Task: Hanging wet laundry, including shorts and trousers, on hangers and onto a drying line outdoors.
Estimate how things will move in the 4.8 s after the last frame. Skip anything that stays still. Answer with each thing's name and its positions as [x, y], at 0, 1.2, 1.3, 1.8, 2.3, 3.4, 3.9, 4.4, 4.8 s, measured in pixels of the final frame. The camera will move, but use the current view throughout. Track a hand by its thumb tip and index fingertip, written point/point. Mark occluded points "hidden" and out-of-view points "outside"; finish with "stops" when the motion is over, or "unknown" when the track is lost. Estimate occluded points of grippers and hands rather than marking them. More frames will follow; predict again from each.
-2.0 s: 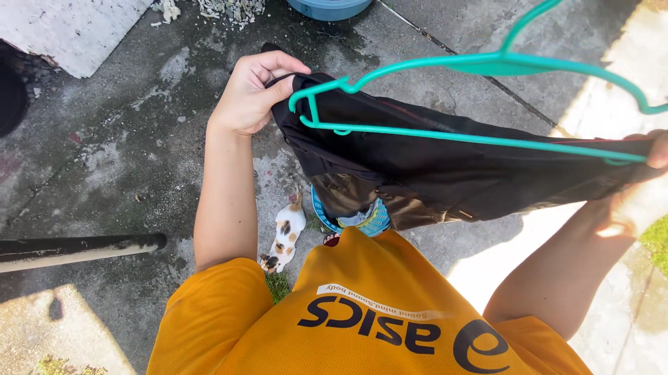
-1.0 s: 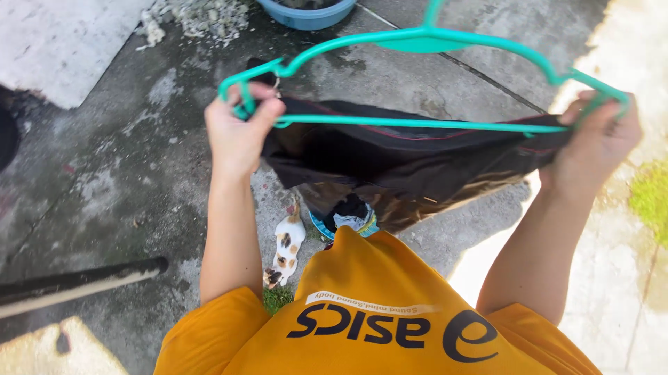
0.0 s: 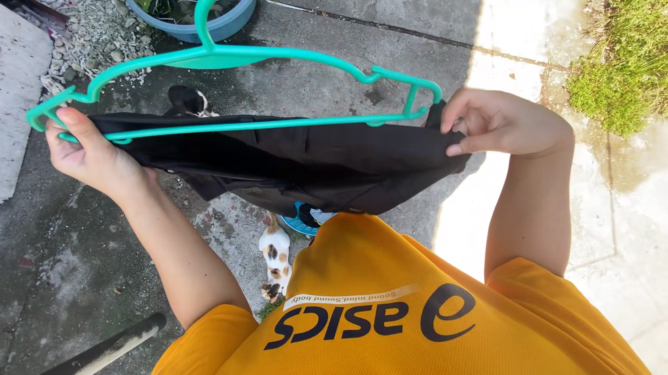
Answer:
green plastic hanger: [230, 85] [263, 115] [264, 107] [310, 74] [355, 10] hidden hidden hidden hidden
dark trousers: [297, 165] [300, 175] [301, 177] [308, 169] [334, 142] [313, 36] outside outside [228, 24]
left hand: [62, 114]/[81, 117] [100, 105]/[120, 117] [99, 101]/[123, 114] [155, 92]/[157, 95] [192, 89]/[164, 42] outside unknown
right hand: [461, 149]/[450, 128] [443, 175]/[403, 125] [466, 185]/[414, 119] [460, 85]/[455, 95] [553, 19]/[548, 19] unknown

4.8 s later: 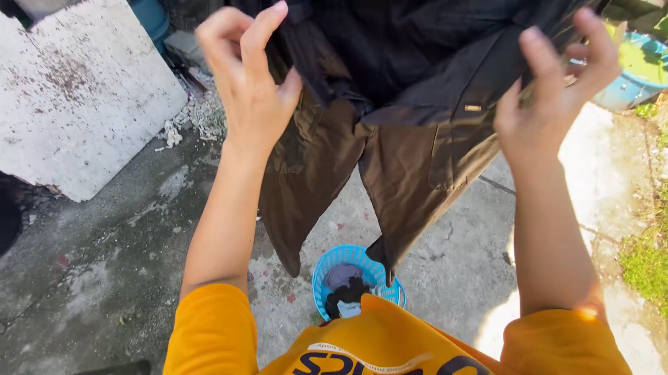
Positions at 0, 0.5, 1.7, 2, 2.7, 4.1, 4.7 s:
dark trousers: [381, 99] [372, 111] [353, 153] [348, 163] [330, 86] [368, 116] [374, 99]
left hand: [290, 60]/[275, 7] [356, 116]/[351, 86] unknown
right hand: [539, 85]/[544, 26] [388, 111]/[383, 113] unknown

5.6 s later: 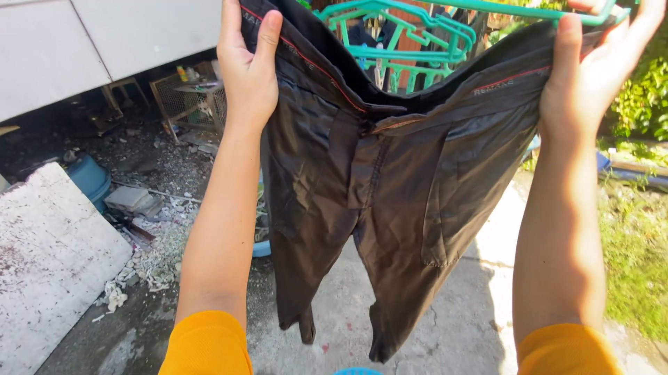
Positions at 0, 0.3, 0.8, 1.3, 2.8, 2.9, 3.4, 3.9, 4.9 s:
green plastic hanger: [511, 6] [429, 41] [527, 36] [631, 42] outside outside outside outside hidden
dark trousers: [371, 172] [375, 203] [435, 206] [519, 195] [562, 74] [561, 69] [561, 53] [546, 59] [527, 101]
left hand: [276, 17]/outside [294, 71]/[243, 33] [386, 85]/[353, 47] [469, 83]/[446, 49] outside outside outside outside [501, 184]/[478, 174]
right hand: [556, 37]/outside [558, 104]/[647, 69] [610, 125]/outside outside outside outside outside outside [517, 170]/[507, 152]

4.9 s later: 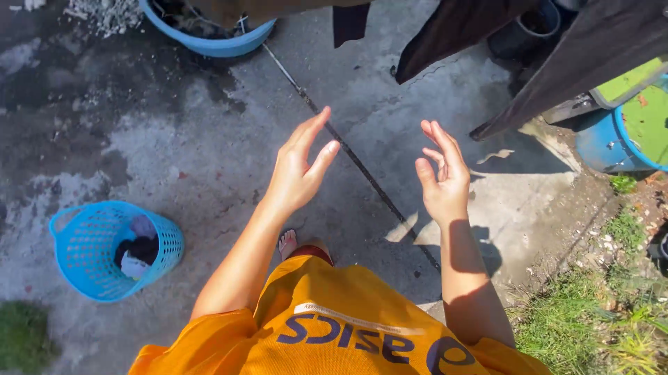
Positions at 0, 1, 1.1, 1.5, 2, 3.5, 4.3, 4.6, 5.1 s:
purple-grey garment with red trim: [143, 226] [143, 226] [143, 226] [143, 226] [143, 226] [41, 192] outside outside outside
left hand: [336, 144]/[326, 108] outside outside outside [82, 177]/[95, 180] [34, 190]/[57, 191] outside/[6, 144] outside outside/[2, 151]
right hand: [417, 158]/[435, 122] [43, 235]/[36, 215] [36, 222]/[32, 203] [19, 171]/[30, 157] [86, 177]/[104, 175] [28, 200]/[63, 184] outside outside outside

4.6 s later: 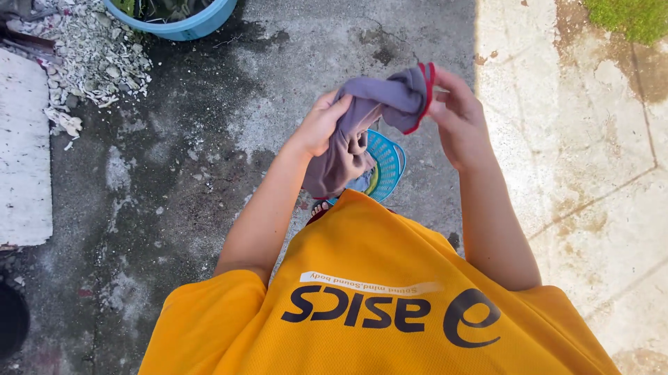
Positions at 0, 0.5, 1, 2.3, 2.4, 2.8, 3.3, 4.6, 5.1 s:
purple-grey garment with red trim: [360, 120] [376, 147] [381, 132] [385, 144] [388, 144] [386, 144] [381, 152] [368, 147] [390, 144]
left hand: [353, 98]/[366, 94] [347, 167]/[348, 147] [372, 91]/[384, 98] [381, 154]/[387, 130] [385, 151]/[394, 139] [369, 121]/[375, 117] [366, 119]/[377, 116] [361, 122]/[382, 120] [381, 146]/[369, 116]
right hand: [432, 99]/[424, 70] [437, 83]/[428, 86] [432, 120]/[446, 106] [416, 120]/[400, 114] [418, 117]/[404, 111] [431, 121]/[414, 118] [398, 161]/[403, 128] [404, 131]/[413, 105] [427, 144]/[443, 100]

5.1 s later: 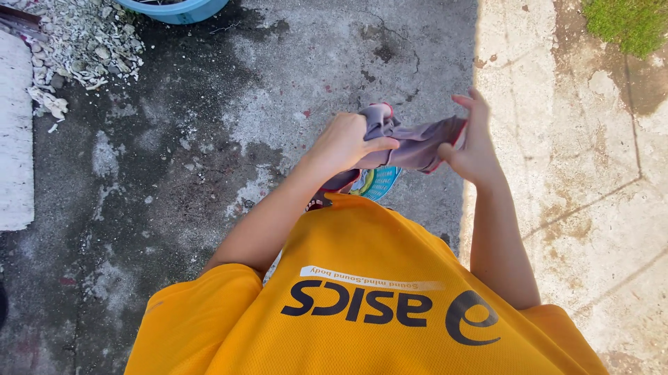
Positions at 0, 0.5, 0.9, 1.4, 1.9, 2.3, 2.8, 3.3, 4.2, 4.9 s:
purple-grey garment with red trim: [402, 146] [392, 158] [397, 167] [396, 155] [408, 148] [409, 145] [398, 150] [394, 140] [394, 149] [418, 138]
left hand: [395, 147]/[384, 116] [358, 153]/[352, 133] [399, 134]/[407, 130] [372, 143]/[373, 122] [382, 154]/[397, 138] [397, 146]/[410, 140] [387, 134]/[400, 128] [385, 119]/[400, 118] [382, 134]/[395, 123] [381, 133]/[389, 127]
right hand: [439, 147]/[458, 103] [409, 135]/[406, 119] [422, 154]/[428, 128] [429, 136]/[421, 123] [447, 126]/[429, 124] [436, 134]/[425, 125] [423, 173]/[410, 153] [416, 163]/[426, 118] [419, 140]/[410, 113] [485, 98]/[470, 91]

